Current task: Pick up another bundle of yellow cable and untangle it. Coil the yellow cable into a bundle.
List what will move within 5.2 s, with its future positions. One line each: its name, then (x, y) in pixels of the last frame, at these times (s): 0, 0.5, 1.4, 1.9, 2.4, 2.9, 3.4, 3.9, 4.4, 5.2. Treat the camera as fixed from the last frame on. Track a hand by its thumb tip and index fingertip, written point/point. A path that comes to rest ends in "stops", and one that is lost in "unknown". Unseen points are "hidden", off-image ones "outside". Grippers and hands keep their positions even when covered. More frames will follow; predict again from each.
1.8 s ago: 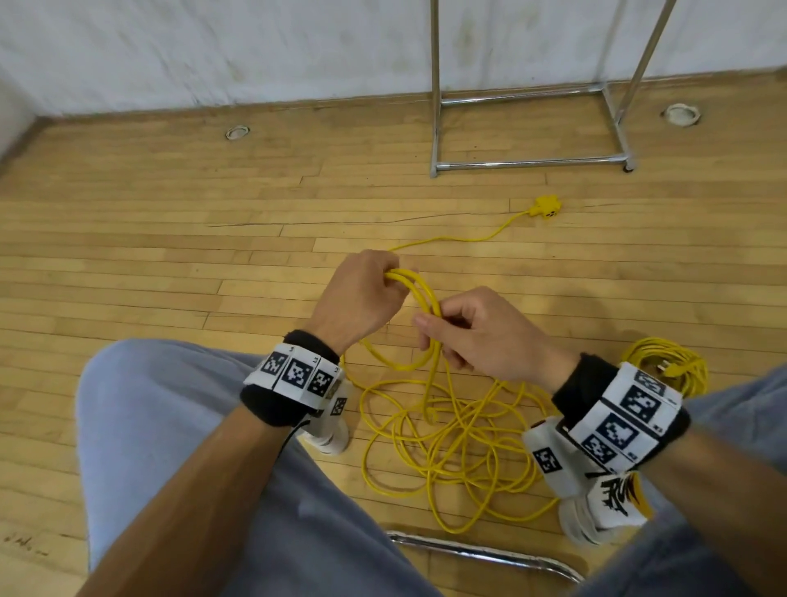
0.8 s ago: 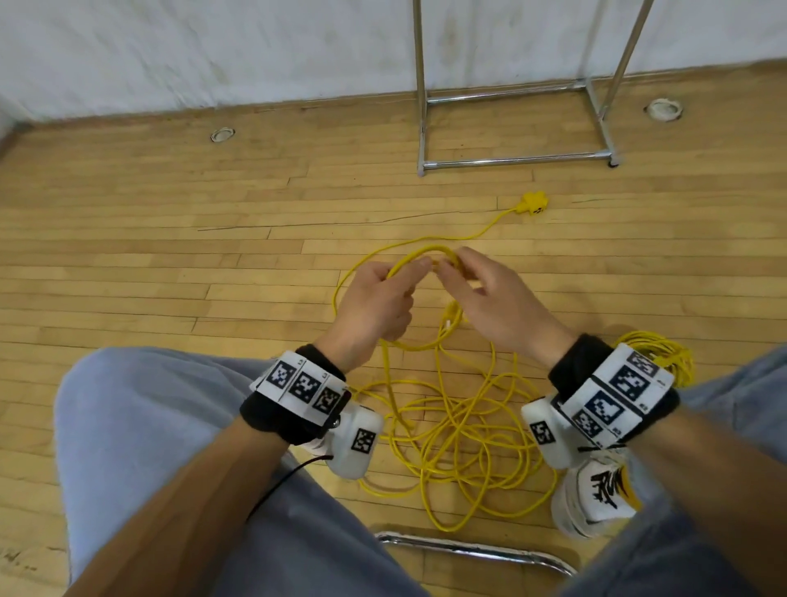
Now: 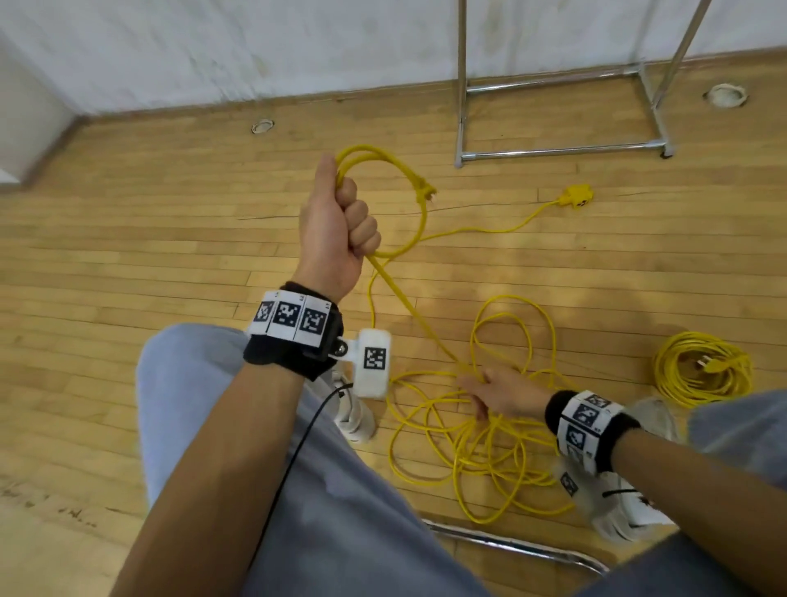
long yellow extension cable: (391, 254) (390, 288) (490, 204) (485, 203) (465, 276) (483, 164) (427, 200) (394, 234) (456, 247) (479, 241)
left hand: (329, 159)/(332, 211) (347, 168)/(359, 208) (479, 204)/(478, 248) (485, 211)/(502, 240) (451, 182)/(497, 209) (461, 120)/(490, 143) (382, 103)/(380, 134) (355, 124)/(342, 163) (417, 141)/(378, 189) (417, 151)/(410, 195)
right hand: (456, 377)/(479, 410) (502, 270)/(502, 286) (526, 165)/(489, 172) (511, 184)/(493, 182) (476, 193)/(457, 191) (495, 183)/(510, 150) (451, 243)/(473, 291) (485, 258)/(524, 291) (488, 189)/(481, 204) (488, 199)/(515, 205)

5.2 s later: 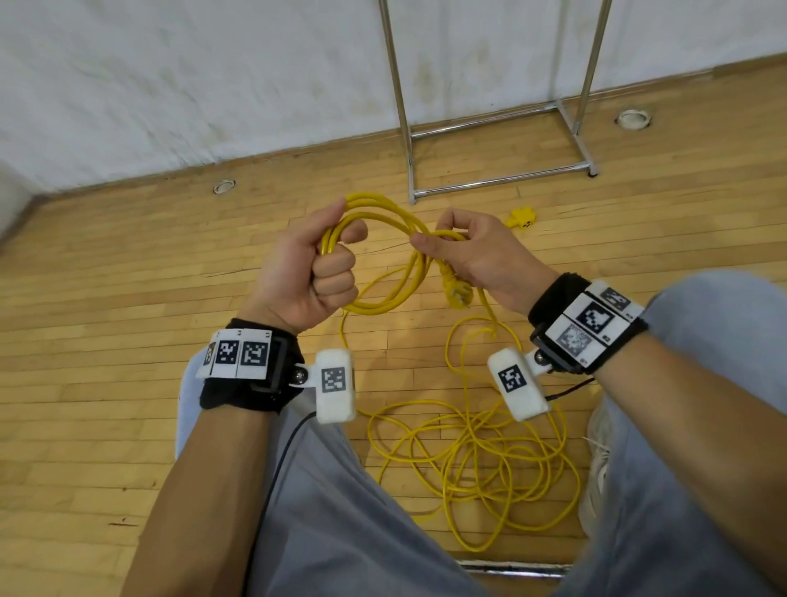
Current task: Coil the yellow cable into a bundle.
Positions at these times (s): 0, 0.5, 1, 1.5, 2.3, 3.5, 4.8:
long yellow extension cable: (411, 273) (371, 235) (298, 254) (355, 288) (374, 239) (347, 264) (397, 257)
left hand: (344, 204)/(340, 242) (306, 190)/(302, 231) (223, 197)/(233, 235) (316, 196)/(325, 245) (401, 229)/(420, 267) (296, 207)/(310, 214) (425, 255)/(431, 286)
right hand: (415, 236)/(440, 239) (432, 226)/(455, 258) (419, 284)/(473, 313) (439, 222)/(407, 227) (425, 237)/(408, 235) (384, 298)/(411, 344) (433, 265)/(416, 246)

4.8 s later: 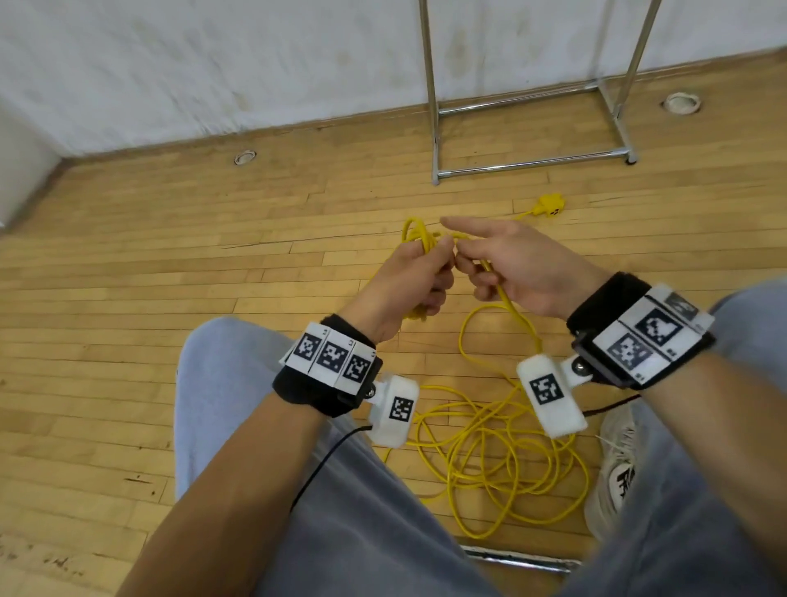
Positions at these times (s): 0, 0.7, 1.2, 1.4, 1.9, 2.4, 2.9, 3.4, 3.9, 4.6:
long yellow extension cable: (419, 236) (397, 244) (380, 207) (380, 242) (332, 245) (336, 258) (390, 220) (380, 219) (380, 219) (392, 264)
left hand: (450, 235)/(454, 269) (439, 220)/(457, 261) (404, 198)/(424, 219) (340, 186)/(364, 196) (276, 186)/(283, 193) (303, 186)/(309, 199) (412, 220)/(418, 245) (401, 214)/(423, 233) (399, 204)/(427, 235) (352, 193)/(365, 208)
right hand: (458, 247)/(440, 226) (459, 246)/(434, 224) (432, 234)/(442, 269) (409, 273)/(426, 323) (409, 301)/(453, 338) (466, 282)/(487, 295) (455, 228)/(435, 222) (444, 233)/(433, 226) (416, 264)/(437, 251) (425, 295)/(472, 329)

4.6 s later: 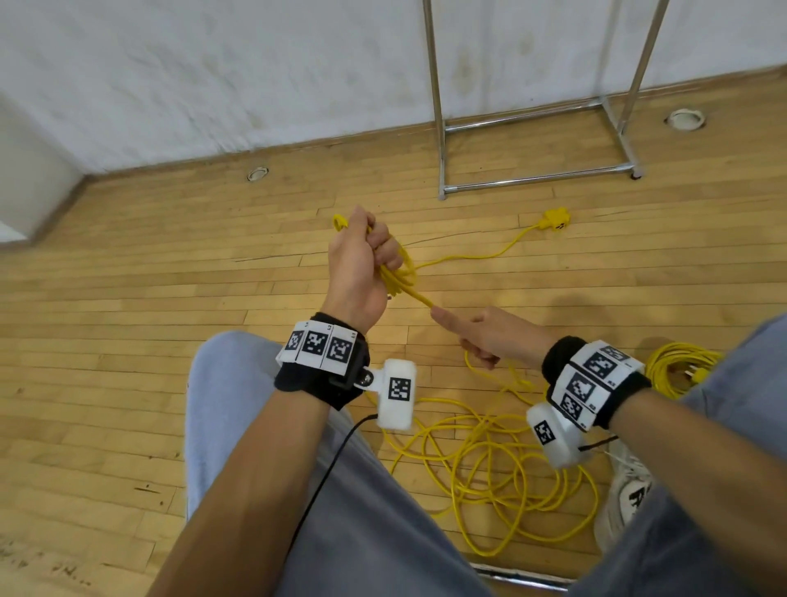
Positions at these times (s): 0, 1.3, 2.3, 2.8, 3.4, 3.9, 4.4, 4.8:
long yellow extension cable: (397, 278) (416, 244) (432, 278) (393, 243) (366, 257) (416, 285) (427, 303) (423, 278)
left hand: (360, 211)/(372, 226) (440, 239)/(439, 272) (413, 227)/(440, 254) (354, 191)/(377, 201) (317, 191)/(328, 204) (399, 232)/(388, 253) (431, 241)/(438, 273) (405, 235)/(443, 281)
right hand: (430, 309)/(476, 342) (473, 239)/(452, 229) (442, 274)/(443, 258) (428, 281)/(427, 333) (431, 321)/(475, 358) (489, 279)/(497, 287) (456, 240)/(433, 251) (440, 257)/(447, 258)

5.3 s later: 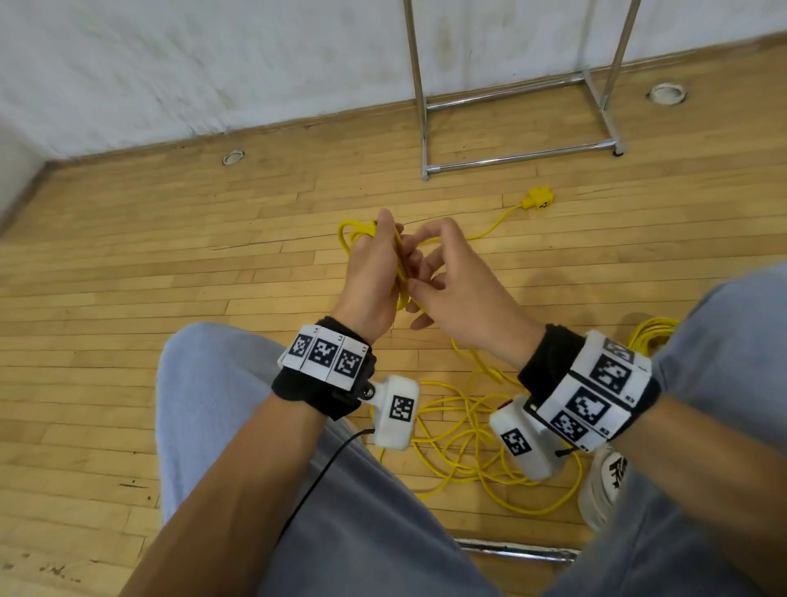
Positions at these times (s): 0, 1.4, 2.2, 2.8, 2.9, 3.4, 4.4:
long yellow extension cable: (401, 278) (376, 246) (420, 272) (371, 238) (372, 238) (395, 260) (337, 247)
left hand: (382, 214)/(403, 237) (312, 190)/(328, 209) (402, 207)/(412, 248) (392, 210)/(425, 250) (397, 212)/(424, 245) (362, 197)/(389, 222) (287, 183)/(283, 208)
right hand: (409, 280)/(410, 244) (449, 258)/(482, 273) (464, 217)/(442, 221) (426, 253)/(416, 238) (419, 256)/(432, 253) (400, 263)/(419, 305) (490, 326)/(476, 321)

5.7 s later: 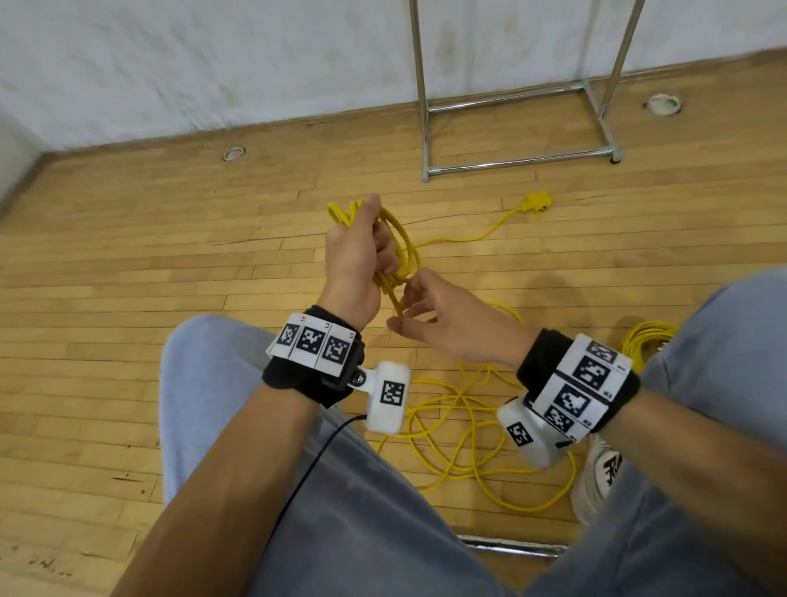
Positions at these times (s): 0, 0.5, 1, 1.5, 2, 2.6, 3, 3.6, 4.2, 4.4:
long yellow extension cable: (398, 261) (387, 250) (379, 261) (370, 271) (426, 264) (422, 248) (410, 259) (337, 276) (348, 297) (369, 308)
left hand: (380, 203)/(376, 225) (349, 188)/(348, 212) (346, 207)/(343, 229) (352, 206)/(346, 235) (416, 220)/(429, 260) (395, 199)/(420, 234) (383, 194)/(403, 218) (304, 217)/(310, 234) (326, 230)/(328, 245) (354, 236)/(358, 251)
right hand: (388, 321)/(408, 305) (426, 290)/(461, 319) (483, 303)/(522, 325) (494, 271)/(507, 285) (467, 232)/(442, 236) (436, 225)/(419, 222) (431, 278)/(448, 245) (517, 340)/(534, 356) (456, 357)/(468, 372) (425, 361)/(454, 372)

